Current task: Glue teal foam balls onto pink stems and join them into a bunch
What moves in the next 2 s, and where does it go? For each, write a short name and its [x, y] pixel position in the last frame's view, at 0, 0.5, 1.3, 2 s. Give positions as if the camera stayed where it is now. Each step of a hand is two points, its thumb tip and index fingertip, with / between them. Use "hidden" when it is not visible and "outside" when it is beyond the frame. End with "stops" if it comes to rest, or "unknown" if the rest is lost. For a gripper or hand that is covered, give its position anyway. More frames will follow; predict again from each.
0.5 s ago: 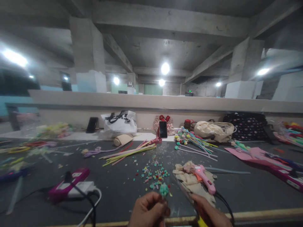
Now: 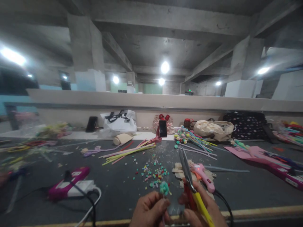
scissors with red and yellow handles: [192, 189] [178, 188] [177, 187] [175, 184]
right hand: [184, 211]/[183, 185] [167, 201]/[169, 179] [166, 201]/[168, 180] [165, 194]/[166, 177]

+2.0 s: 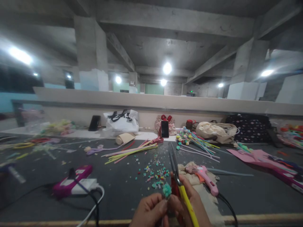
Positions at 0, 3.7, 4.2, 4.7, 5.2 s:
pink stem with teal foam ball cluster: [167, 191] [179, 172] [184, 175] [191, 186] [191, 188]
scissors with red and yellow handles: [179, 185] [208, 160] stops
left hand: [168, 200]/[168, 213] [183, 178]/[183, 184] [185, 183]/[185, 188] [188, 196]/[188, 202] [189, 197]/[186, 203]

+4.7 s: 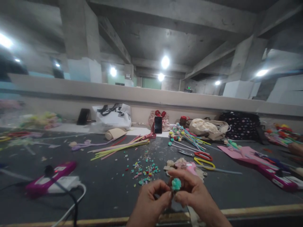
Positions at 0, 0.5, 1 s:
pink stem with teal foam ball cluster: [176, 185] [176, 187] [179, 191]
left hand: [172, 195]/[172, 202] [174, 196]/[170, 203] [175, 203]/[175, 209]
right hand: [174, 200]/[170, 174] [174, 199]/[170, 183] [175, 197]/[172, 194]

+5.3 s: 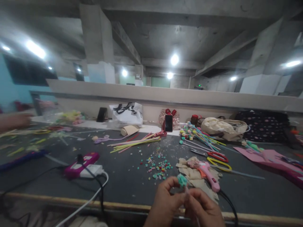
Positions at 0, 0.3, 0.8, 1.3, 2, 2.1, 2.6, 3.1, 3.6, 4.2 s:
pink stem with teal foam ball cluster: [182, 182] [181, 177] [174, 180] [181, 179] [184, 184] [183, 185] [184, 186] [180, 180] [174, 174] [178, 174]
left hand: [190, 194]/[187, 188] [181, 185]/[177, 171] [180, 183]/[178, 174] [184, 190]/[182, 184] [182, 196]/[184, 199] [182, 195]/[184, 199] [184, 193]/[182, 203] [180, 189]/[182, 194] [180, 181]/[178, 188] [179, 190]/[181, 195]
right hand: [187, 194]/[185, 200] [184, 190]/[183, 197] [180, 193]/[177, 201] [181, 190]/[179, 199] [183, 198]/[180, 176] [182, 197]/[178, 177] [182, 194]/[180, 189] [186, 199]/[182, 174] [176, 195]/[174, 201] [191, 184]/[190, 191]

